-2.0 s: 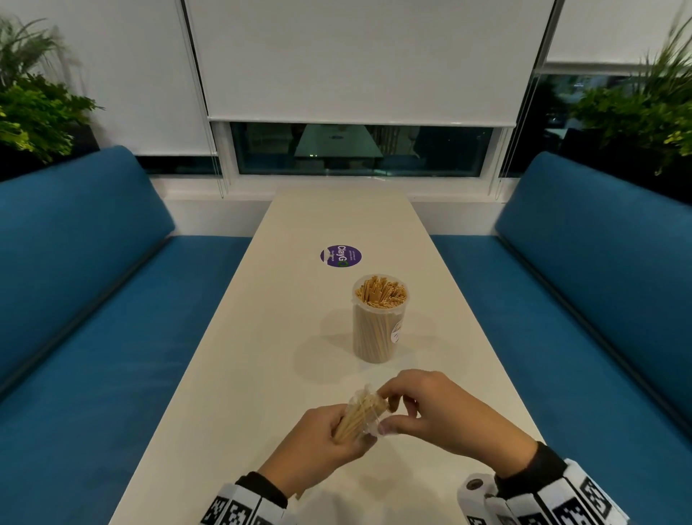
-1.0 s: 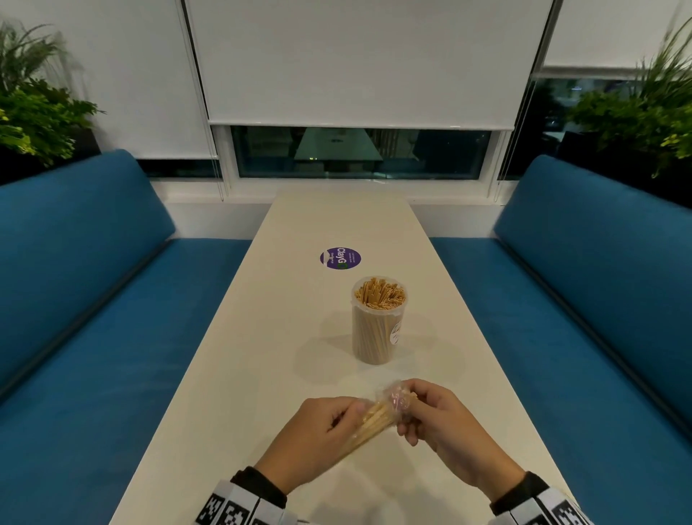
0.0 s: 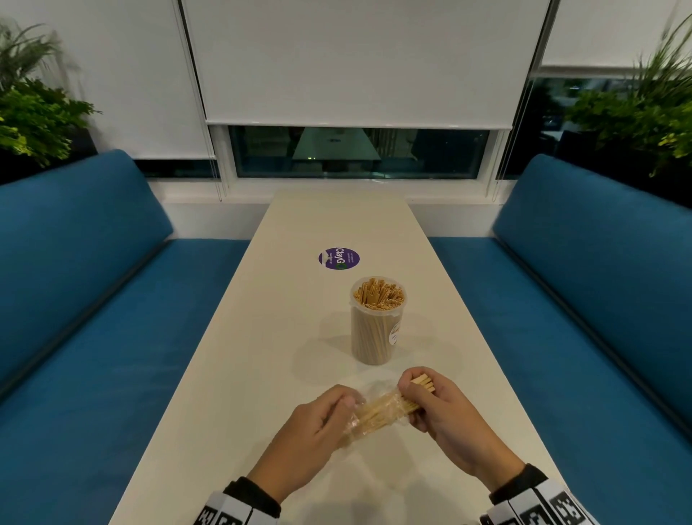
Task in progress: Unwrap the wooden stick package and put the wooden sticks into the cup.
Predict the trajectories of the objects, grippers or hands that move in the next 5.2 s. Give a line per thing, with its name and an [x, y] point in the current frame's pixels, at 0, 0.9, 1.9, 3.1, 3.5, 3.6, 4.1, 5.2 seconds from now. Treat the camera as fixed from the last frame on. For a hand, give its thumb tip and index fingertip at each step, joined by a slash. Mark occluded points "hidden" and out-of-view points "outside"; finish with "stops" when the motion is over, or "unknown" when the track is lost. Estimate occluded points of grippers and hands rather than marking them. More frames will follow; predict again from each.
bundle of wooden sticks: [389, 408] [433, 371] [364, 347] [420, 269] [397, 261] [395, 263] [392, 269] [371, 282]
left hand: [357, 395]/[370, 403] [380, 440]/[370, 447] [351, 358]/[369, 355] [384, 334]/[354, 288] [391, 314]/[379, 291] [389, 313]/[380, 298] [381, 315]/[380, 302] [398, 281]/[367, 233]
right hand: [399, 386]/[396, 392] [441, 329]/[433, 347] [336, 315]/[339, 349] [413, 252]/[412, 264] [393, 242]/[394, 251] [393, 243]/[392, 253] [389, 252]/[391, 264] [352, 287]/[349, 271]

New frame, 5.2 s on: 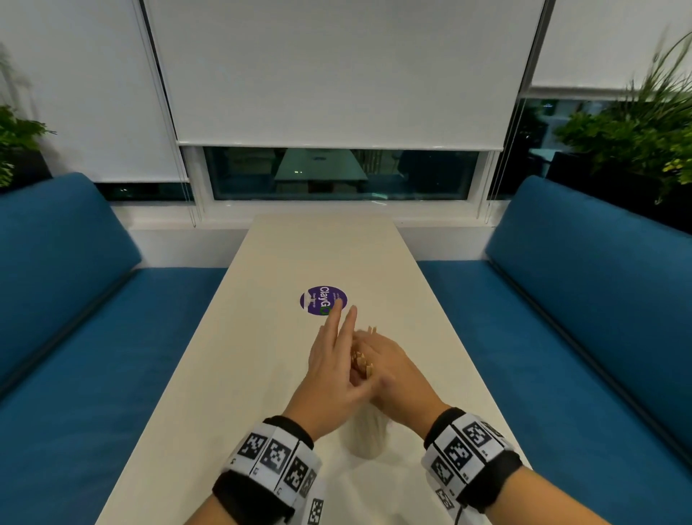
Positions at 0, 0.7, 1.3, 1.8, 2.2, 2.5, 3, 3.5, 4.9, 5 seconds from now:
left hand: [399, 377]/[355, 302] [386, 359]/[383, 338] [351, 369]/[337, 345] [386, 399]/[377, 357] [361, 409]/[359, 374] outside/[341, 518] outside outside outside outside
right hand: [337, 368]/[333, 341] [367, 424]/[407, 338] [340, 419]/[377, 348] [356, 426]/[384, 354] [382, 445]/[398, 408] outside outside outside outside outside

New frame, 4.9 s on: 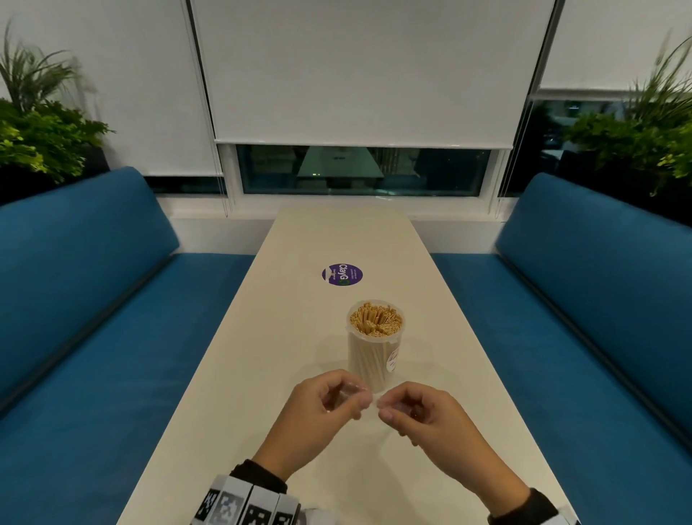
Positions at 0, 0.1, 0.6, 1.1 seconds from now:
left hand: [373, 394]/[371, 398] [366, 394]/[365, 397] [360, 392]/[358, 396] [357, 395]/[358, 404]
right hand: [378, 412]/[379, 412] [382, 406]/[385, 408] [386, 397]/[389, 402] [381, 397]/[381, 402]

